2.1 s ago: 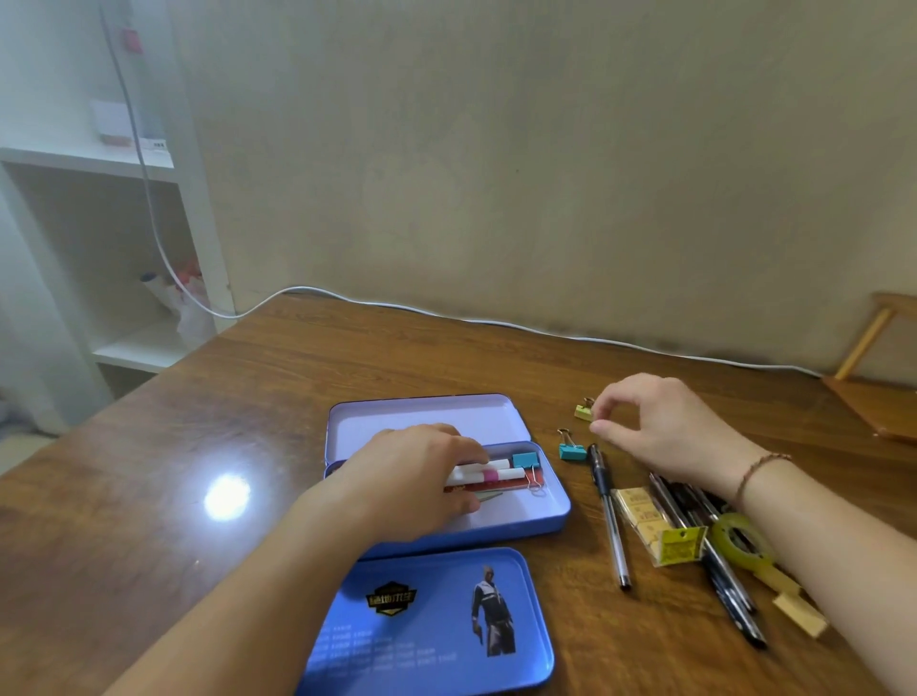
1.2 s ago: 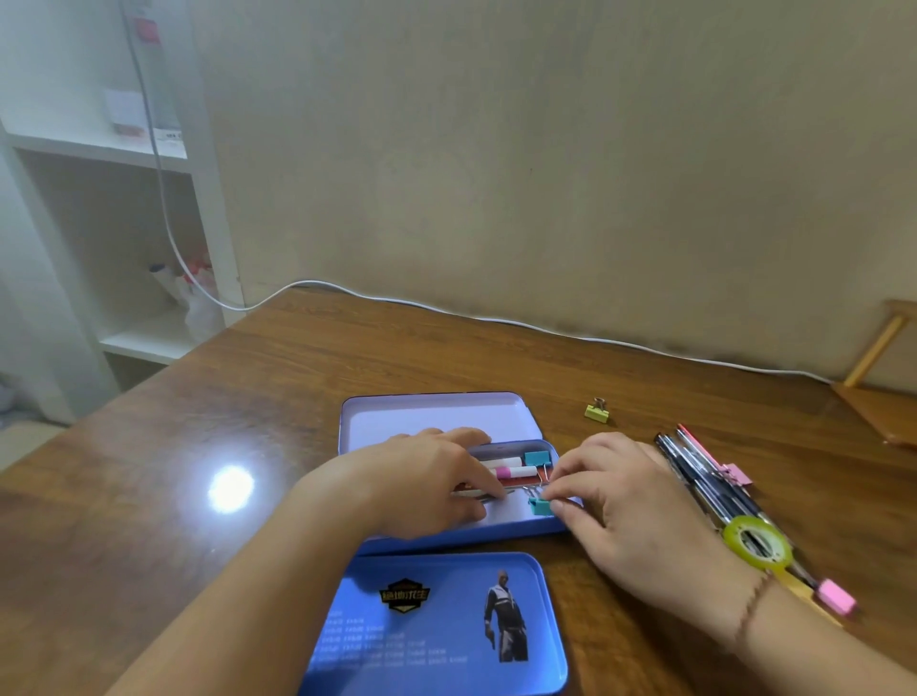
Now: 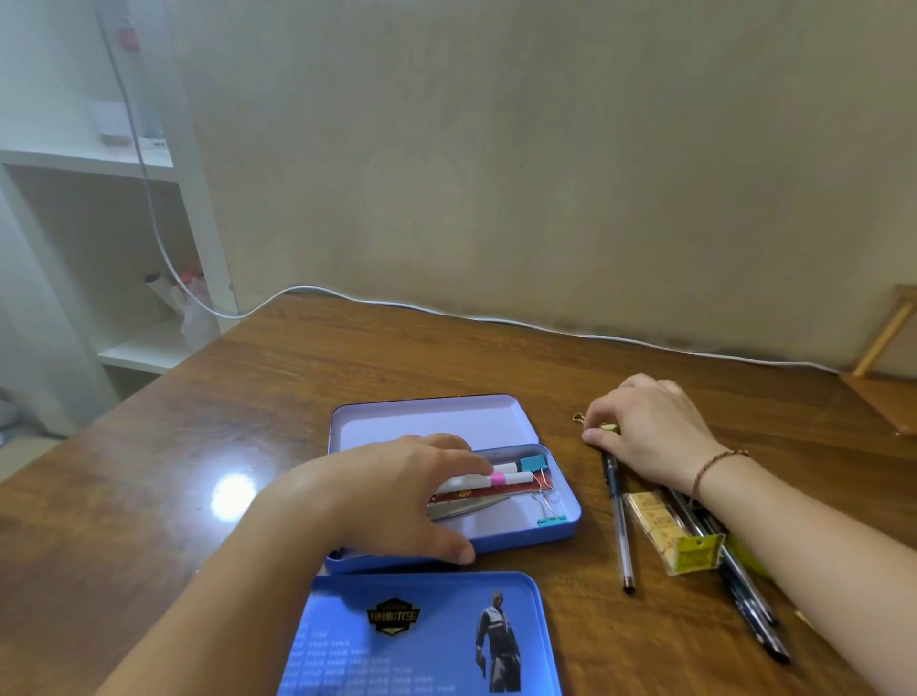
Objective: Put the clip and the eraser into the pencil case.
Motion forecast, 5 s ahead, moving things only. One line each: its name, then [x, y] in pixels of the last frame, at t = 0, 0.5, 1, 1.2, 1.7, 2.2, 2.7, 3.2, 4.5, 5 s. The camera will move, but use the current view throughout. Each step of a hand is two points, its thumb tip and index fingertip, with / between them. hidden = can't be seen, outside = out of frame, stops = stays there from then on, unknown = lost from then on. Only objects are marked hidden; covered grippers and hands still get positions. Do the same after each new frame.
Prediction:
yellow binder clip: [605, 428] [582, 460] [555, 498] [573, 497] stops
pink binder clip: [741, 474] [741, 474] [741, 474] [741, 474] [741, 474] [741, 474] [774, 485] [582, 491] [558, 528] [558, 528]
yellow eraser pack in clear wrapper: [675, 535] [675, 535] [675, 535] [675, 535] [675, 535] [675, 535] [675, 535] [675, 535] [675, 535] [772, 532]
left hand: [479, 549]/[505, 461] [479, 550]/[505, 462] [476, 561]/[512, 474] [475, 558]/[512, 483] [474, 556]/[518, 472] [501, 557]/[539, 460] [500, 558]/[537, 460] [486, 553]/[511, 455] [498, 556]/[534, 472] [575, 561]/[617, 477]
right hand: [576, 426]/[576, 420] [553, 497]/[529, 498] [567, 497]/[532, 504] [591, 473]/[550, 479] [760, 488]/[737, 474] [766, 499]/[730, 450] [756, 499]/[752, 444] [577, 506]/[552, 478] [730, 516]/[715, 497] [686, 521]/[693, 521]

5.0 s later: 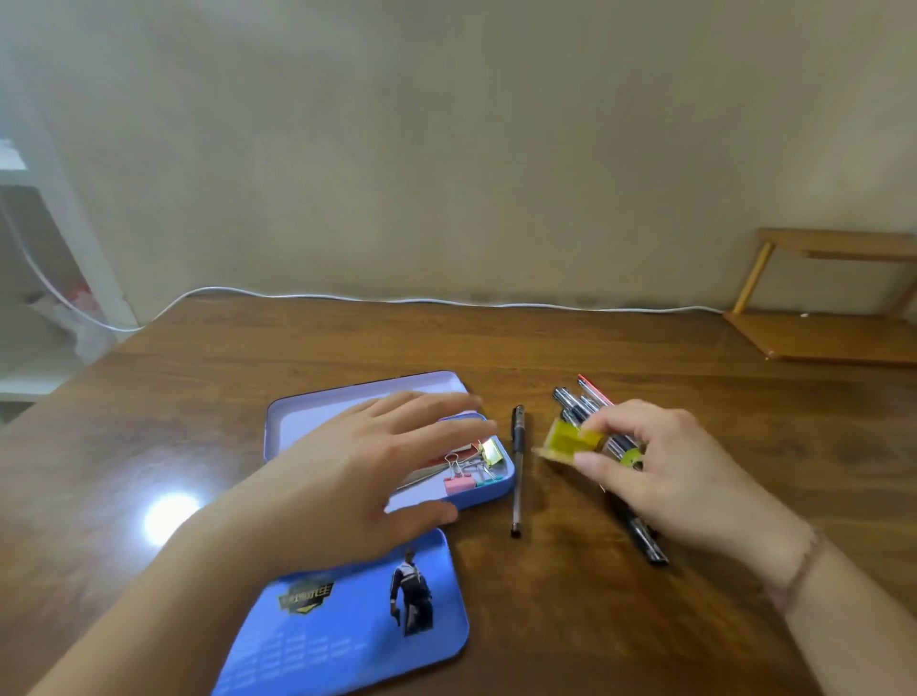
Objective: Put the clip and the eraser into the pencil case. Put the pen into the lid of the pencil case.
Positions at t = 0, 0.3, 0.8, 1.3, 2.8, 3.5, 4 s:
yellow eraser pack in clear wrapper: [570, 441] [507, 466] [511, 449] [386, 492] [402, 464] stops
left hand: [463, 508]/[498, 425] [507, 477]/[506, 431] [468, 499]/[476, 430] [377, 540]/[401, 406] [369, 549]/[401, 426] [369, 479]/[391, 391] [292, 571]/[317, 543]
right hand: [568, 456]/[572, 455] [511, 463]/[510, 408] [526, 450]/[503, 432] [400, 465]/[366, 466] [467, 508]/[466, 477] [461, 461]/[467, 443] [533, 505]/[508, 495]

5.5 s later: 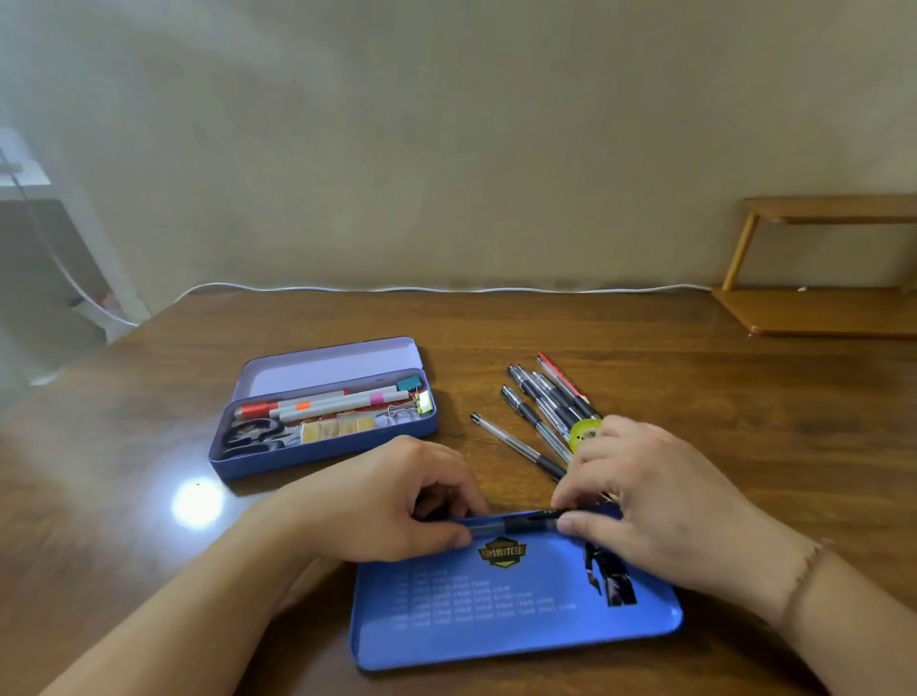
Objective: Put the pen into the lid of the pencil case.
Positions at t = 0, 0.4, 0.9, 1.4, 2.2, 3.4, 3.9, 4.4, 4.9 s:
black gel pen: [494, 525] [485, 522] [481, 529] [489, 546] [453, 532] [461, 520] stops
black gel pen: [527, 452] [527, 458] [530, 438] [560, 413] [470, 549] [463, 535] [461, 537] [446, 539] [446, 539]
black gel pen: [545, 432] [545, 432] [545, 432] [545, 432] [545, 432] [545, 432] [545, 432] [528, 434] [488, 415]
left hand: [471, 535]/[494, 516] [458, 530]/[490, 511] [468, 507]/[479, 493] [487, 534]/[492, 495] [461, 513]/[476, 514] [431, 545]/[462, 523] [439, 540]/[458, 519] [430, 440]/[447, 447] [466, 443]/[470, 355]
right hand: [546, 522]/[540, 498] [555, 470]/[557, 467] [550, 445]/[565, 437] [562, 429]/[535, 365] [482, 572]/[480, 554] [538, 530]/[531, 505] [544, 510]/[545, 501] [554, 476]/[569, 469] [547, 440]/[558, 439]

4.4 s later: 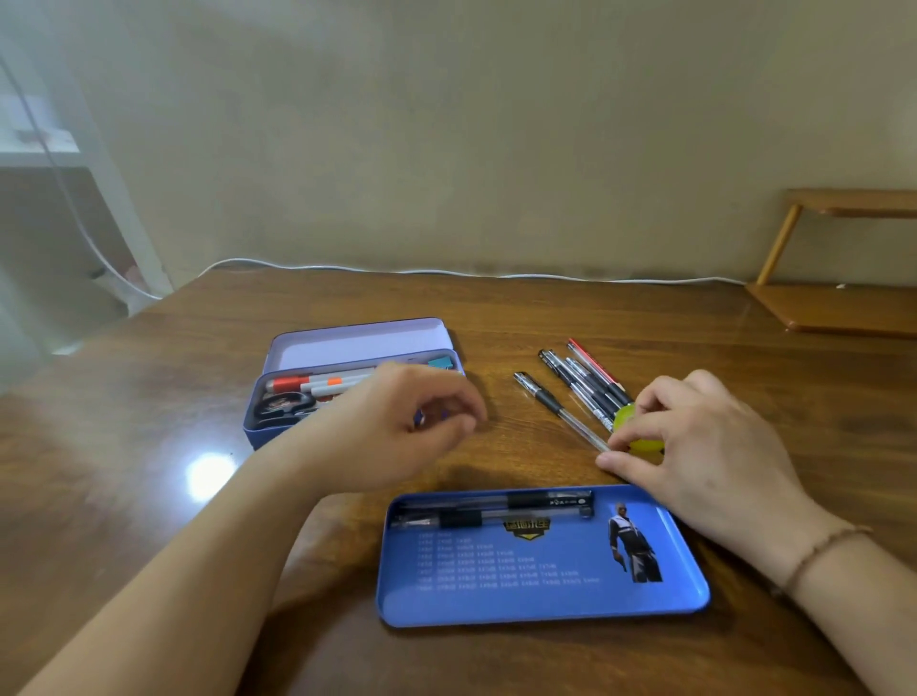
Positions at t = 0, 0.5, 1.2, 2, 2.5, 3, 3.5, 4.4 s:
black gel pen: [569, 418] [538, 393] [531, 351] [489, 536] [490, 525] [495, 522] [508, 521] [490, 526]
left hand: [473, 418]/[492, 424] [514, 420]/[522, 331] [520, 441]/[552, 402] [443, 516]/[457, 498] [443, 522]/[465, 504] [465, 544]/[472, 504] [475, 522]/[471, 486] [461, 432]/[453, 434]
right hand: [596, 460]/[610, 454] [604, 419]/[612, 420] [601, 437]/[600, 412] [567, 534]/[561, 506] [560, 527]/[556, 508] [566, 521]/[557, 504] [634, 447]/[636, 443] [573, 414]/[605, 414]

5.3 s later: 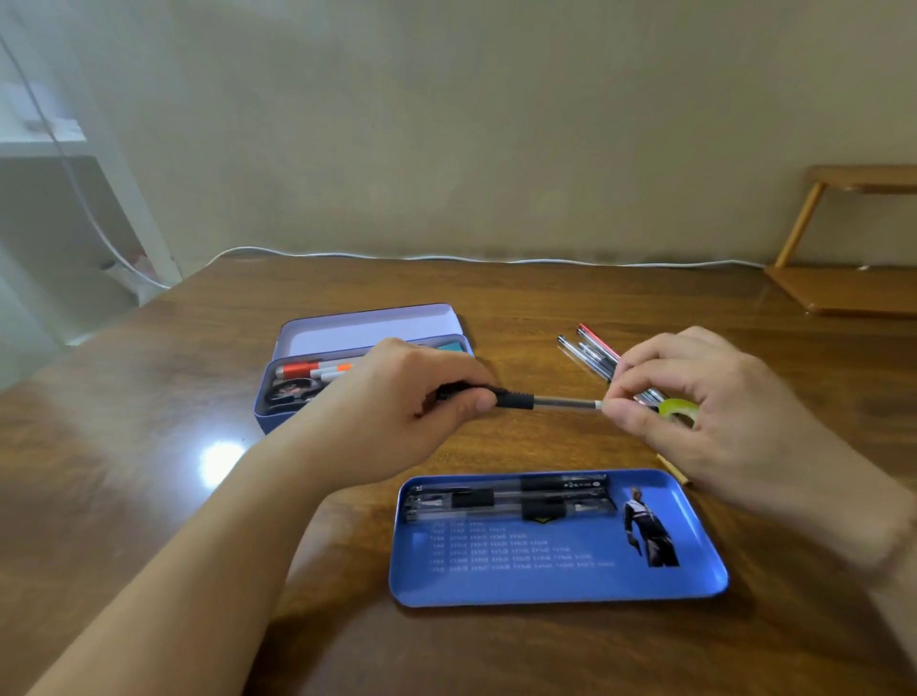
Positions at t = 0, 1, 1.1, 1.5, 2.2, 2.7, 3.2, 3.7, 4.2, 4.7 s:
black gel pen: [521, 400] [498, 530] [500, 524] [497, 522] [512, 518] stops
black gel pen: hidden [605, 376] [605, 376] [605, 376] [605, 376] [615, 378] [604, 356] [509, 533] stops
yellow-green tape roll: [681, 413] [681, 413] [681, 413] [681, 413] [710, 396] [717, 415] stops
left hand: [491, 392]/[500, 403] [478, 462]/[500, 422] [475, 514]/[507, 445] [468, 533]/[499, 474] [482, 540]/[515, 467] [509, 506]/[531, 447] [495, 410]/[505, 382] [485, 384]/[489, 380] [491, 527]/[530, 471] [490, 553]/[538, 467]
right hand: [605, 409]/[600, 409] [510, 557]/[512, 531] [503, 554]/[509, 529] [500, 535]/[506, 516] [656, 405]/[665, 367] [632, 385]/[657, 386] [642, 359]/[642, 374] [583, 523]/[572, 508] [559, 517]/[582, 500] [641, 392]/[673, 401]

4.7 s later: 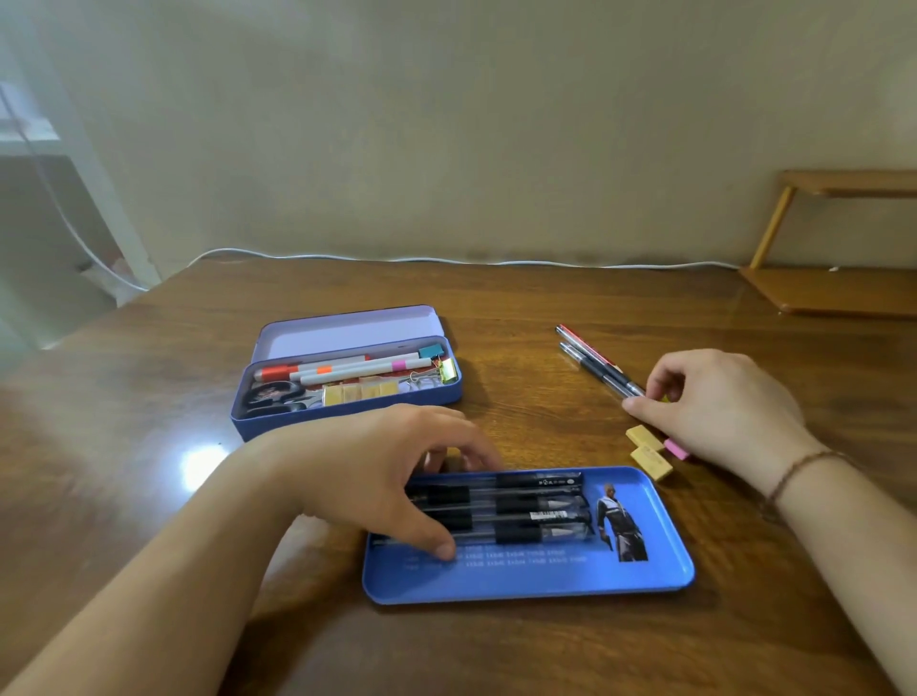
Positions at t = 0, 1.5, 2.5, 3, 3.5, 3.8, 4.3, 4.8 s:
black gel pen: [606, 376] [485, 535] [485, 550] [475, 550] [475, 550] [481, 551] stops
black gel pen: [605, 366] [605, 366] [605, 366] [592, 354] [466, 559] [481, 567] stops
left hand: [466, 553]/[514, 467] [438, 328]/[449, 360] [468, 561]/[520, 466] [474, 414]/[467, 407] [466, 433]/[451, 425] [458, 553]/[497, 469] [457, 557]/[503, 468] [475, 493]/[477, 460]
right hand: [618, 392]/[649, 400] [504, 552]/[508, 539] [536, 441]/[540, 433] [636, 364]/[643, 356] [535, 559]/[534, 540] [556, 584]/[554, 541] [554, 566]/[567, 533] [593, 351]/[605, 349]

